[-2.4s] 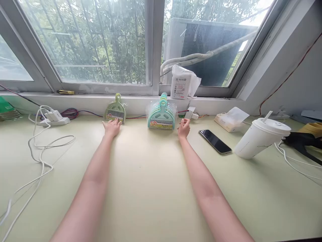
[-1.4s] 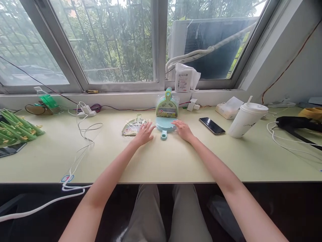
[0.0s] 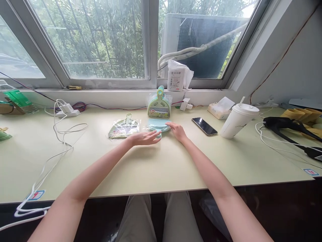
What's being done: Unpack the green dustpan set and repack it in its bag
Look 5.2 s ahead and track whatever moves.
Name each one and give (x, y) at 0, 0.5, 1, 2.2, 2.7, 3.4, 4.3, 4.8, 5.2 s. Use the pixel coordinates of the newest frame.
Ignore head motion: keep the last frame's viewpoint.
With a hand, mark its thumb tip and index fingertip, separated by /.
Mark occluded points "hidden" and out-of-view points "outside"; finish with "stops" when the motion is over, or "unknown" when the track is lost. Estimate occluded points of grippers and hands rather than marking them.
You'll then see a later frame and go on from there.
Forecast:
green dustpan: (124, 128) (124, 128) (124, 128) (124, 128) (124, 128) (124, 128) (124, 128) (124, 130) (145, 139)
small green hand brush: (125, 127) (125, 127) (125, 127) (125, 127) (125, 127) (125, 127) (125, 127) (125, 128) (145, 137)
clear plastic bag: (124, 128) (124, 128) (124, 128) (124, 128) (124, 128) (124, 128) (124, 128) (124, 131) (145, 141)
colorful paper label card: (122, 134) (122, 134) (122, 134) (122, 134) (122, 134) (122, 134) (122, 134) (119, 136) (147, 148)
bagged teal dustpan set: (158, 126) (162, 106) stops
left hand: (153, 139)/(162, 140) (159, 105)/(161, 94) (150, 112)/(141, 103) (147, 115)/(147, 111) (147, 115)/(148, 116) (147, 115)/(148, 116) (148, 119)/(147, 113) (136, 130)/(135, 132) (156, 140)/(159, 139)
right hand: (172, 127)/(165, 124) (173, 115)/(172, 112) (171, 113)/(172, 112) (172, 112)/(171, 114) (174, 113)/(172, 115) (172, 113)/(171, 114) (176, 111)/(176, 111) (163, 121)/(161, 124) (156, 136)/(156, 136)

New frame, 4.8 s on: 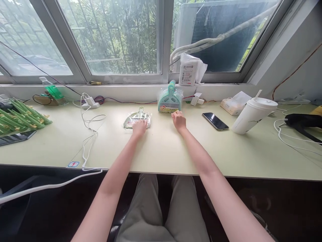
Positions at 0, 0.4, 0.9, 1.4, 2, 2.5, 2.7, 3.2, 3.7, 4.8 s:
green dustpan: (137, 120) (155, 128) (164, 127) (163, 122) (160, 115) (163, 120) (164, 121) (163, 120) (172, 119) (158, 125)
small green hand brush: (138, 118) (155, 127) (163, 126) (163, 121) (159, 113) (162, 119) (164, 120) (162, 119) (171, 117) (158, 124)
clear plastic bag: (137, 120) (156, 130) (164, 128) (164, 124) (161, 116) (164, 121) (165, 122) (162, 118) (127, 115) (126, 119)
colorful paper label card: (133, 125) (157, 136) (166, 134) (165, 131) (165, 120) (168, 125) (170, 126) (169, 125) (176, 123) (193, 117)
left hand: (147, 120)/(147, 122) (165, 130)/(168, 129) (150, 119)/(151, 119) (155, 124)/(155, 123) (152, 122)/(152, 115) (154, 123)/(155, 127) (155, 124)/(155, 128) (148, 118)/(148, 121) (125, 122)/(116, 116) (151, 118)/(151, 121)
right hand: (172, 114)/(171, 117) (166, 127)/(165, 128) (175, 121)/(172, 120) (176, 115)/(175, 111) (167, 123)/(168, 122) (170, 123)/(175, 117) (169, 124)/(176, 117) (169, 123)/(176, 115) (177, 122)/(182, 116) (195, 118)/(187, 119)

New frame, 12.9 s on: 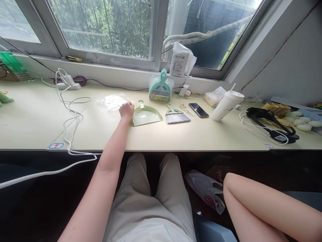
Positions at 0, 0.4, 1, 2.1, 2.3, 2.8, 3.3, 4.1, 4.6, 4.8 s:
green dustpan: (146, 116) (146, 116) (146, 116) (146, 116) (146, 116) (146, 116) (146, 116) (148, 115) (162, 123) (165, 122)
small green hand brush: (176, 116) (176, 116) (176, 116) (176, 116) (176, 116) (176, 116) (176, 117) (179, 117) (167, 119) (168, 120)
left hand: (131, 104)/(132, 106) (131, 105)/(132, 107) (133, 105)/(133, 107) (133, 105)/(134, 107) (134, 105)/(134, 107) (134, 105)/(134, 107) (134, 106)/(134, 107) (137, 107)/(136, 109) (156, 113)/(152, 121) (156, 115)/(155, 119)

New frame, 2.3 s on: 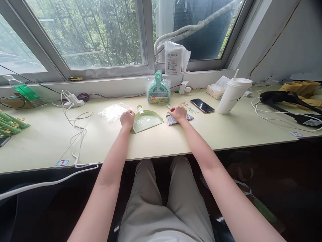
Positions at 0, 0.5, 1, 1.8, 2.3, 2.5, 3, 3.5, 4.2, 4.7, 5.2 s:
green dustpan: (147, 120) (147, 120) (147, 120) (148, 120) (163, 126) (166, 125) (166, 124) (168, 122) stops
small green hand brush: (176, 118) (176, 118) (176, 117) (180, 117) (167, 122) (167, 122) (167, 121) stops
left hand: (132, 113)/(133, 114) (132, 113)/(133, 114) (132, 113)/(133, 114) (136, 114)/(136, 116) (154, 117)/(152, 125) (155, 119)/(155, 123) (149, 119)/(154, 118) (152, 119)/(155, 119) (152, 119)/(154, 120) (152, 114)/(153, 114) (152, 114)/(155, 113)
right hand: (170, 111)/(170, 112) (168, 111)/(170, 113) (170, 111)/(169, 112) (175, 113)/(175, 111) (162, 117)/(161, 113) (160, 118)/(160, 114) (158, 119)/(157, 115) (160, 120)/(158, 114) (160, 120)/(159, 115) (158, 114)/(155, 114) (156, 114)/(153, 114)

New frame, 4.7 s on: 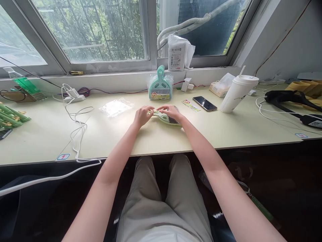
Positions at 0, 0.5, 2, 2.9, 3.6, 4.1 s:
left hand: (153, 111)/(154, 110) (153, 111)/(156, 110) (152, 111)/(154, 112) (144, 108)/(147, 109) (144, 113)/(144, 113) (143, 108)/(144, 110)
right hand: (159, 111)/(157, 111) (157, 110)/(155, 111) (156, 110)/(153, 109) (163, 108)/(161, 100) (168, 107)/(172, 101) (166, 105)/(167, 101)

